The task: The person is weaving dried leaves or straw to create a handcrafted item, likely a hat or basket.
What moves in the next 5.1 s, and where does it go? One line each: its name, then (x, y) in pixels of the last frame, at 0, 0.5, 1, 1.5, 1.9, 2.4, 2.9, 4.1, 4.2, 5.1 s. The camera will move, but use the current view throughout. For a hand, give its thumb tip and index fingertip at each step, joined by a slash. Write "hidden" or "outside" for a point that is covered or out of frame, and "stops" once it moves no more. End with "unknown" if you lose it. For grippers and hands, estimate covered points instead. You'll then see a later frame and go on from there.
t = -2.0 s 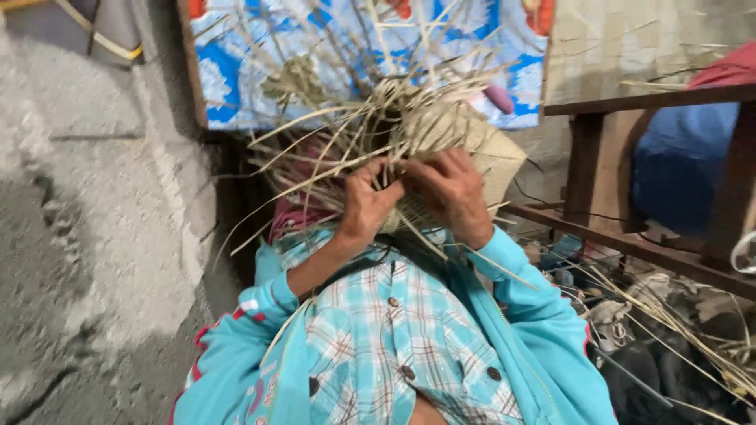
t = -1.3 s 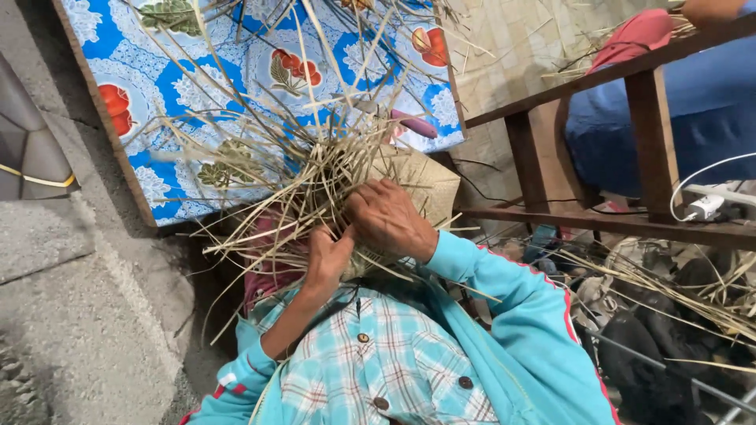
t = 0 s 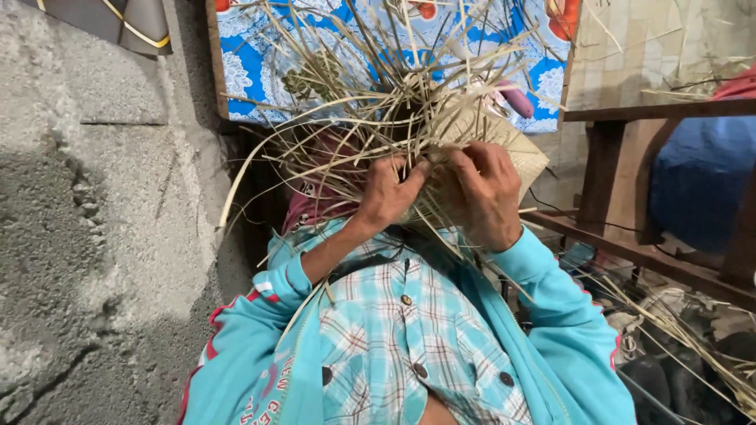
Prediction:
partly woven straw basket: (455, 153) (459, 156) (442, 151) (447, 161) (442, 156) stops
left hand: (425, 159)/(413, 191) (426, 168)/(422, 179) (399, 189)/(392, 192) (405, 197)/(398, 191) (404, 184)/(395, 195) (385, 192)/(390, 197) (395, 209)/(398, 197) (400, 190)/(396, 195) (400, 190)/(395, 195) (404, 185)/(407, 186)
right hand: (439, 169)/(441, 149) (444, 242)/(443, 237) (437, 179)/(438, 182) (393, 240)/(385, 236) (404, 223)/(398, 221) (409, 219)/(401, 216) (406, 202)/(387, 191) (479, 131)/(490, 133) (497, 120)/(485, 94) (408, 180)/(403, 178)

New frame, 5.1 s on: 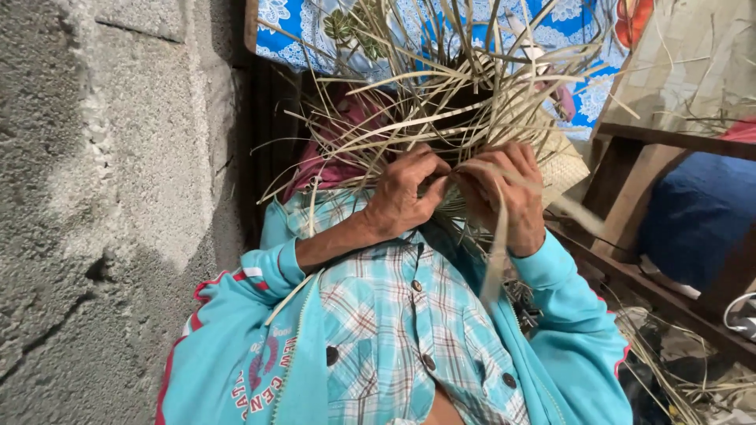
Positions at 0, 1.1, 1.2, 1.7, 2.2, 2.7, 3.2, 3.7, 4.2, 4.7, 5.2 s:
partly woven straw basket: (496, 148) (518, 143) (525, 146) (526, 158) (520, 161) (523, 163) (517, 157) (517, 163) (516, 162) (511, 160) (518, 162)
left hand: (449, 172)/(452, 174) (449, 180)/(457, 172) (450, 182)/(459, 173) (450, 178)/(459, 170) (428, 169)/(434, 162) (461, 175)/(463, 174) (463, 179)/(461, 185) (468, 185)/(463, 192) (469, 191)/(467, 197) (459, 187)/(456, 186) (469, 196)/(469, 200)
right hand: (457, 168)/(455, 165) (467, 183)/(460, 168) (476, 194)/(462, 170) (497, 188)/(482, 182) (463, 203)/(464, 189) (467, 211)/(465, 198) (463, 205)/(473, 202) (460, 206)/(473, 208) (467, 206)/(478, 204) (465, 206)/(466, 206) (489, 220)/(486, 229)

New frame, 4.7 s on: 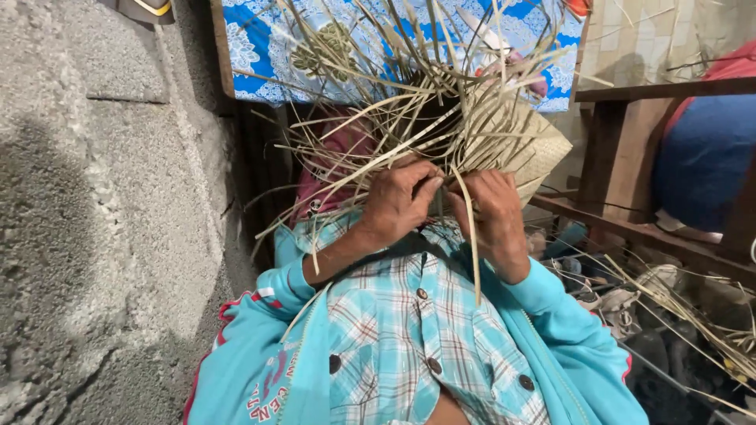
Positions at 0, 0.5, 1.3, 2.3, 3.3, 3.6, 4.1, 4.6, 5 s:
left hand: (440, 178)/(438, 178) (452, 184)/(453, 188) (447, 162)/(436, 185) (445, 171)/(445, 179) (448, 176)/(449, 180) (454, 181)/(454, 179) (450, 168)/(461, 176) (448, 163)/(448, 164) (453, 164)/(440, 177)
right hand: (451, 195)/(453, 195) (469, 201)/(469, 210) (447, 171)/(451, 164) (458, 192)/(462, 187) (460, 194)/(466, 193) (458, 180)/(460, 190) (458, 162)/(455, 146) (451, 172)/(449, 162) (467, 186)/(461, 182)

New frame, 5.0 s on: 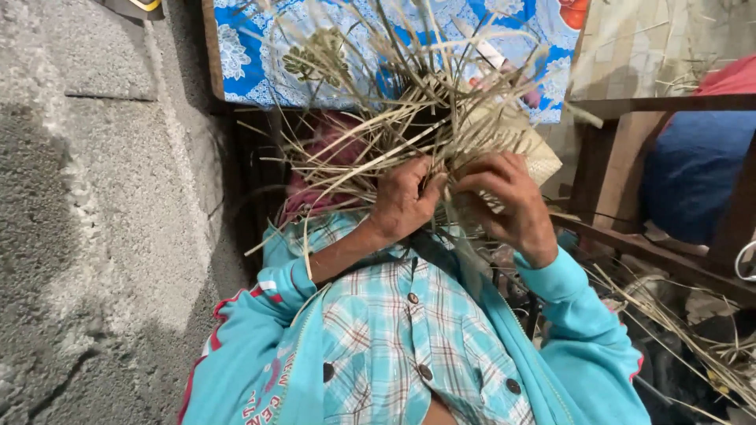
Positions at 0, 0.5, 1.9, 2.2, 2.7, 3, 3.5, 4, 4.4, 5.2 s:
partly woven straw basket: (475, 151) (479, 155) (477, 161) (475, 155) (471, 175) (460, 169) (464, 161) (497, 162) (457, 171) (480, 153)
left hand: (447, 172)/(434, 185) (449, 183)/(431, 198) (453, 188)/(443, 211) (446, 191)/(429, 211) (453, 210)/(430, 228) (419, 168)/(397, 200) (416, 180)/(412, 175) (410, 170)/(416, 188) (398, 190)/(410, 168) (438, 169)/(402, 159)
right hand: (460, 195)/(454, 191) (464, 187)/(465, 191) (490, 184)/(469, 186) (451, 184)/(449, 171) (472, 216)/(469, 184) (429, 210)/(430, 200) (424, 178)/(415, 164) (498, 196)/(487, 198) outside (449, 167)/(444, 157)

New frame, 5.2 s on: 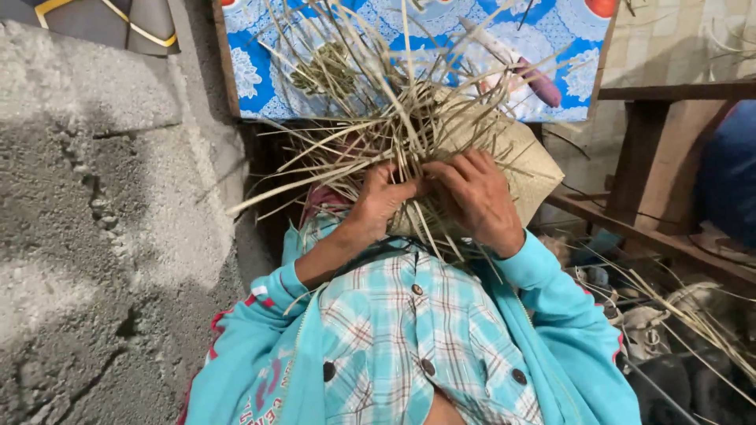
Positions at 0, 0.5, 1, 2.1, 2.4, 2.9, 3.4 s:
partly woven straw basket: (472, 163) (473, 166) (472, 169) (438, 178) (432, 177) (433, 181) (437, 175)
left hand: (432, 178)/(404, 165) (429, 182)/(424, 171) (430, 174)/(422, 168) (418, 250)/(419, 254) (389, 208)/(384, 193) (381, 209)/(360, 221) (395, 208)/(377, 210)
right hand: (434, 180)/(428, 171) (432, 178)/(430, 171) (427, 224)/(435, 220) (430, 166)/(436, 159) (396, 236)/(389, 241) (407, 202)/(389, 196) (395, 215)/(382, 197)

